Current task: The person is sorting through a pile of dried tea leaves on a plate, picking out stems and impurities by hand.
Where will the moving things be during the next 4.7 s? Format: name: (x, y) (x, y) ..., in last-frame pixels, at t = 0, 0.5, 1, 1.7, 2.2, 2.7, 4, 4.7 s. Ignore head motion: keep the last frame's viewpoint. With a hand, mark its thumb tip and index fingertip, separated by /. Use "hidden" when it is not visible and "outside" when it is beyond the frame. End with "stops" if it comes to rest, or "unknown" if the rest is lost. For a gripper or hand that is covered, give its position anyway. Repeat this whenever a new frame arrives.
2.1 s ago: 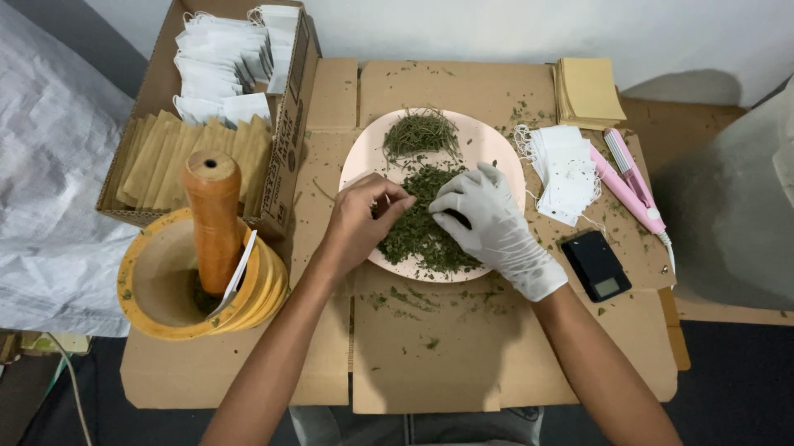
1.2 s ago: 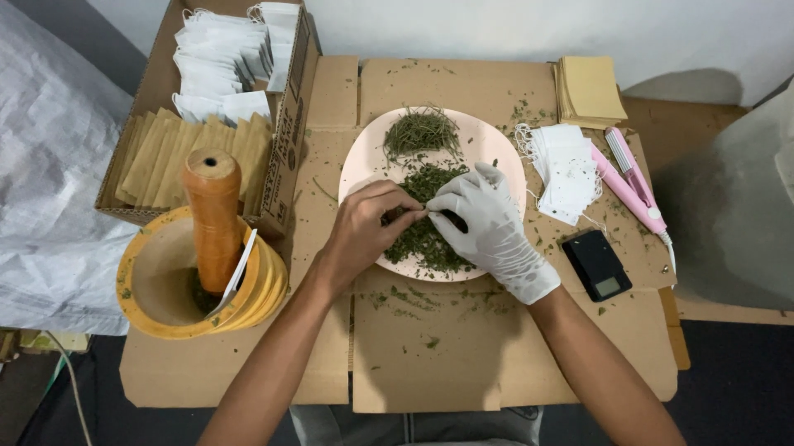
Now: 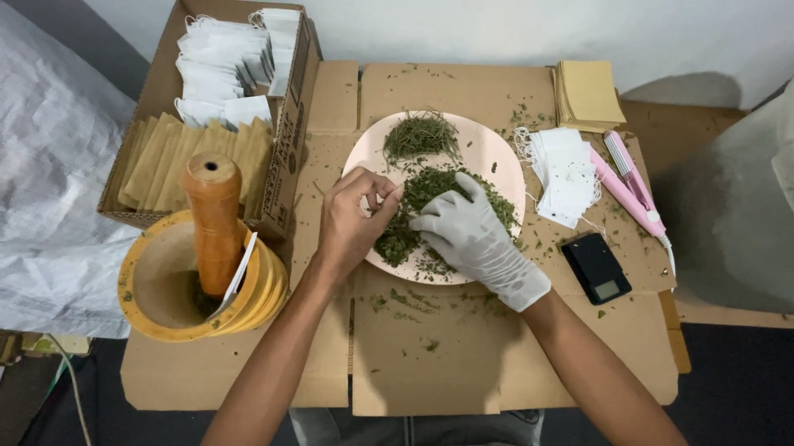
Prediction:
thin tea stems: (399, 187) (400, 188) (401, 189) (401, 189) (402, 189) (406, 192) (403, 182) (412, 124)
left hand: (396, 193)/(389, 199) (398, 195)/(391, 200) (398, 195)/(392, 198) (397, 195)/(393, 198) (398, 198)/(391, 202) (401, 197)/(397, 200) (404, 188)/(401, 184) (410, 134)/(401, 139)
right hand: (419, 233)/(416, 225) (464, 197)/(444, 176) (449, 213)/(439, 184) (437, 216)/(432, 209) (417, 231)/(418, 219) (420, 219)/(419, 213) (428, 207)/(423, 206) (430, 212)/(434, 207)

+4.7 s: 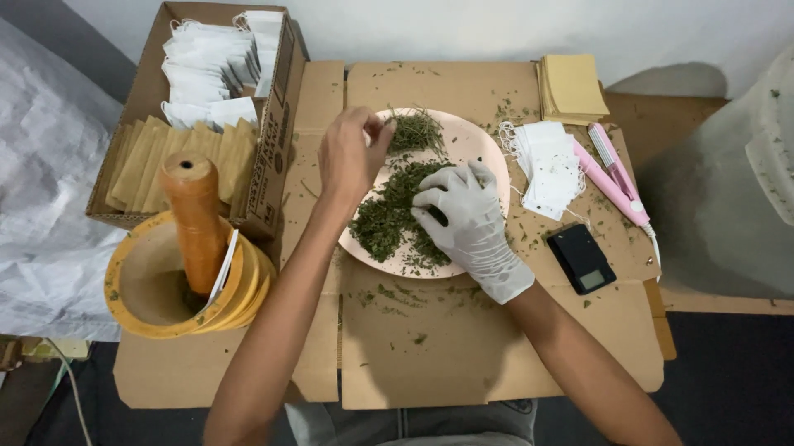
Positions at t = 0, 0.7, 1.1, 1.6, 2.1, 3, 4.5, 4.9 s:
thin tea stems: hidden hidden hidden (402, 204) (405, 205) (385, 190) (403, 197) (404, 199)
left hand: (391, 131)/(382, 136) (394, 214)/(394, 211) (386, 199)/(396, 187) (400, 207)/(400, 202) (402, 209)/(407, 202) (385, 190)/(380, 192) (398, 202)/(397, 189) (401, 205)/(402, 192)
right hand: (412, 207)/(415, 203) (422, 197)/(414, 181) (400, 229)/(400, 220) (405, 213)/(408, 207) (406, 211)/(406, 209) (404, 217)/(393, 203) (410, 198)/(408, 184) (408, 203)/(406, 192)

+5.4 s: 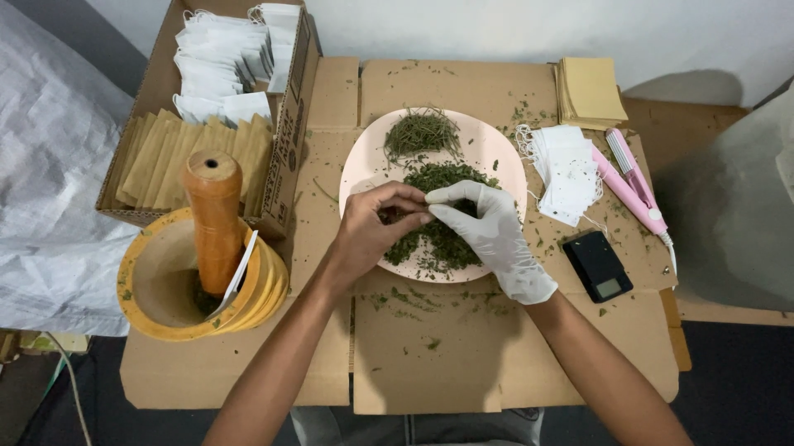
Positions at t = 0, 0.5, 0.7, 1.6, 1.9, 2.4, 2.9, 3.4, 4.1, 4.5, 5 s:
pile of dried tea leaves: (433, 228) (433, 228) (433, 228) (433, 228) (430, 218) (431, 223) (459, 203) (442, 217) (435, 218) stops
thin tea stems: (428, 207) (425, 206) (427, 205) (398, 124) hidden hidden hidden hidden hidden hidden hidden
left hand: (431, 221)/(432, 201) (424, 215)/(428, 205) (424, 213)/(428, 206) (398, 133)/(395, 133) (407, 213)/(403, 189) (411, 217)/(422, 208) (390, 193)/(404, 184) (424, 227)/(421, 197) (415, 226)/(425, 208) (418, 226)/(419, 195) (419, 234)/(424, 204)
right hand: (427, 207)/(426, 196) (426, 209)/(426, 202) (428, 205)/(426, 197) (436, 199)/(439, 183) (433, 220)/(427, 198) (432, 210)/(431, 178) (413, 250)/(400, 244) (451, 208)/(447, 184) (433, 218)/(425, 191) (434, 219)/(425, 213) (432, 219)/(430, 217)

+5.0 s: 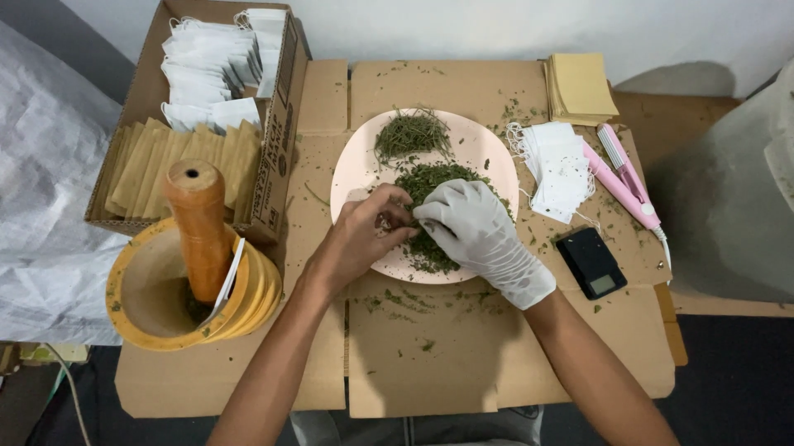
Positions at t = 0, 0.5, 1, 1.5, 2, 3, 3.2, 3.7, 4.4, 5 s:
thin tea stems: (416, 221) (418, 208) (406, 195) (396, 132) hidden hidden hidden hidden hidden hidden
left hand: (410, 236)/(414, 206) (414, 216)/(416, 207) (406, 199)/(408, 198) (392, 136)/(388, 137) (401, 210)/(406, 204) (400, 223)/(402, 219) (399, 220)/(403, 216) (398, 219)/(405, 215) (402, 219)/(411, 206) (409, 208)/(407, 201)
right hand: (424, 220)/(421, 218) (430, 208)/(426, 206) (434, 200)/(430, 190) (430, 212)/(428, 198) (435, 220)/(431, 204) (437, 220)/(434, 215) (439, 210)/(435, 206) (438, 205)/(427, 191) (435, 209)/(433, 199) (441, 201)/(438, 189)

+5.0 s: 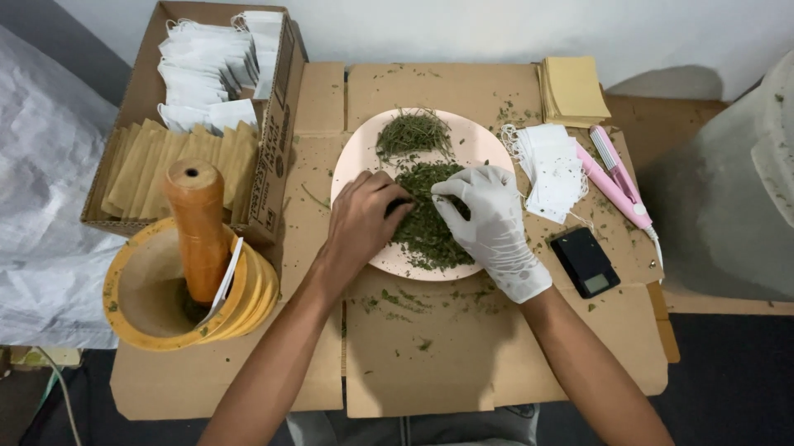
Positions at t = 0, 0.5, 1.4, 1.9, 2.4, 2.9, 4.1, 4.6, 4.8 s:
thin tea stems: (434, 195) (435, 196) (424, 203) (438, 194) (440, 194) (440, 196) (436, 197) (422, 116) (410, 111)
left hand: (407, 208)/(404, 201) (412, 208)/(414, 206) (412, 205)/(409, 203) (410, 207)/(410, 202) (402, 214)/(406, 205) (411, 217)/(411, 217) (405, 207)/(408, 203) (402, 208)/(400, 202) (402, 206)/(399, 203)
right hand: (439, 202)/(436, 190) (441, 197)/(436, 189) (430, 207)/(427, 200) (445, 196)/(441, 193) (442, 195)/(442, 190) (442, 198)/(440, 191) (440, 203)/(440, 197) (427, 123)/(434, 127) (411, 105)/(419, 112)

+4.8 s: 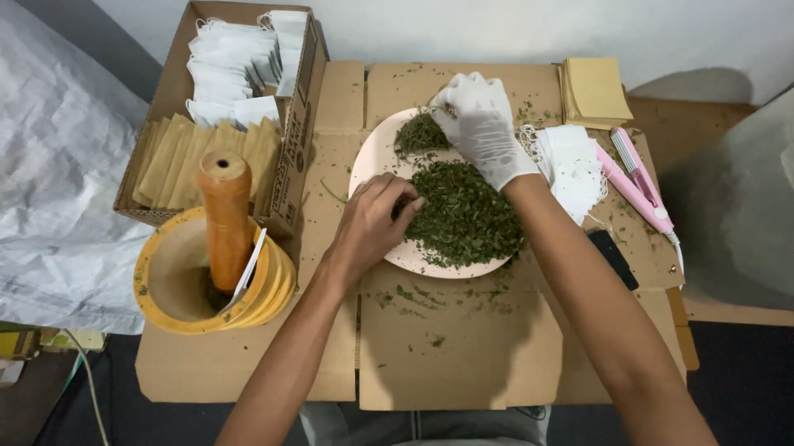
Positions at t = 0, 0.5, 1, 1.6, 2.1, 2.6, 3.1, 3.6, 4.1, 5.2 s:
pile of dried tea leaves: (459, 214) (459, 214) (469, 214) (471, 211) (456, 214) (453, 212) (455, 215) (447, 205) (444, 206) (452, 210)
left hand: (419, 202)/(417, 199) (418, 207)/(420, 198) (422, 217)/(428, 205) (424, 217)/(429, 200) (427, 227)/(436, 197) (425, 214)/(439, 194) (415, 204)/(441, 184) (413, 197)/(424, 186) (423, 210)/(428, 201) (436, 213)/(435, 211)
right hand: (431, 104)/(438, 110) (460, 136)/(454, 136) (456, 205)/(446, 176) (491, 238)/(471, 220) (462, 214)/(455, 187) (464, 207)/(453, 187) (468, 200)/(458, 195) (440, 232)/(445, 221) (453, 212)/(450, 213) (447, 215)/(445, 207)

